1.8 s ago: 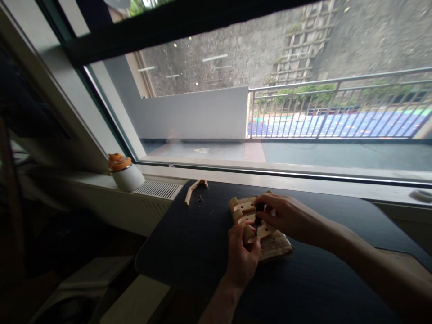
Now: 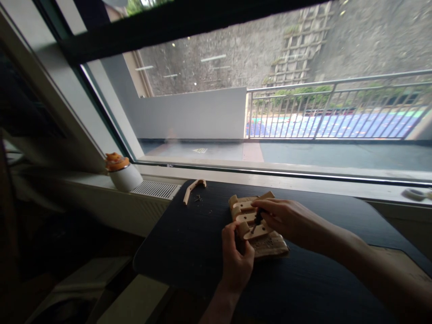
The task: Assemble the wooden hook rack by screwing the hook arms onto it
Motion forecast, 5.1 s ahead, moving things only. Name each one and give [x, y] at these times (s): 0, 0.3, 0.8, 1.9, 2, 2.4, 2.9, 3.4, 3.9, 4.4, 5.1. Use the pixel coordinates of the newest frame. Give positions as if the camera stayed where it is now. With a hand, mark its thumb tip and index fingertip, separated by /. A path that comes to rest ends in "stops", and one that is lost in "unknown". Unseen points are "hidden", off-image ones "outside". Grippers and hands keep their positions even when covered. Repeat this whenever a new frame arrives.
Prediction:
black-handled screwdriver: [258, 219] [259, 217] [260, 217] [258, 219] [259, 219] [259, 219] [260, 220] [280, 212] [302, 257] [308, 246] [309, 244]
left hand: [244, 241]/[240, 223] [244, 243]/[242, 227] [244, 243]/[243, 231] [244, 243]/[243, 232] [244, 243]/[243, 233] [244, 243]/[243, 232] [249, 253]/[249, 239] [242, 262]/[247, 245] [238, 244]/[231, 224] [241, 247]/[236, 228] [241, 247]/[234, 228]
right hand: [264, 212]/[248, 206] [265, 211]/[250, 202] [266, 212]/[251, 204] [261, 212]/[250, 207] [260, 211]/[252, 206] [260, 213]/[253, 209] [258, 213]/[255, 207] [282, 212]/[281, 207] [309, 267]/[306, 265] [306, 239]/[300, 243] [304, 240]/[299, 243]

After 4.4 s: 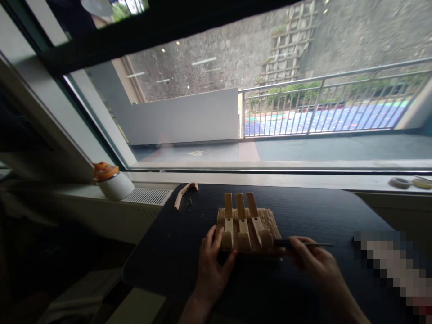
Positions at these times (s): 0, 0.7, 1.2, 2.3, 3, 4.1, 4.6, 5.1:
black-handled screwdriver: [294, 243] [295, 240] [278, 247] [248, 223] [244, 223] [236, 222] stops
left hand: [230, 250]/[224, 231] [230, 249]/[223, 231] [226, 243]/[221, 223] [230, 239]/[226, 224] stops
right hand: [290, 236]/[287, 241] [288, 237]/[286, 240] [277, 240]/[274, 244] [249, 223]/[246, 227] [245, 222]/[244, 228] [241, 220]/[239, 227] [231, 215]/[235, 218] [231, 226]/[230, 221]

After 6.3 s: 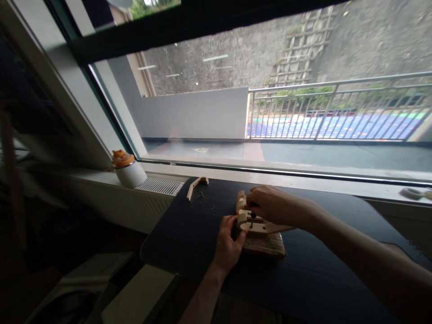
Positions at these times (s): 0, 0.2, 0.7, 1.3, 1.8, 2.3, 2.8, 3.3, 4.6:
right hand: [254, 208]/[254, 215] [251, 206]/[256, 212] [254, 207]/[254, 214] [252, 210]/[253, 212] [247, 206]/[254, 208] [252, 204]/[257, 208] [245, 203]/[254, 209] [248, 205]/[253, 209] [250, 208]/[253, 208]

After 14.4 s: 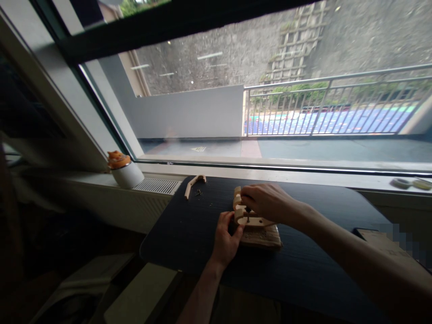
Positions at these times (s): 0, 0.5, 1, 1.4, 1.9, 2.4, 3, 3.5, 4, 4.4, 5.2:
wooden hook rack: [257, 221] [257, 222] [257, 223] [257, 222] [257, 223] [256, 222] [256, 221] [256, 223] [262, 207] stops
black-handled screwdriver: [248, 209] [247, 210] [247, 216] [247, 213] [248, 216] [247, 213] [248, 210] [247, 216] [258, 193] [260, 190] [261, 190]
left hand: [240, 225]/[239, 214] [240, 224]/[239, 214] [240, 225]/[238, 214] [240, 224]/[238, 214] [240, 225]/[238, 214] [240, 225]/[238, 214] [240, 225]/[239, 214] [241, 225]/[239, 214] [249, 210]/[248, 203] [254, 210]/[253, 202] [254, 211]/[253, 202]
right hand: [244, 196]/[249, 202] [242, 200]/[245, 205] [243, 203]/[243, 208] [242, 201]/[248, 206] [243, 204]/[242, 207] [242, 200]/[248, 205] [242, 200]/[248, 204] [239, 200]/[240, 205] [257, 181]/[253, 185] [261, 180]/[255, 178] [262, 181]/[258, 180]

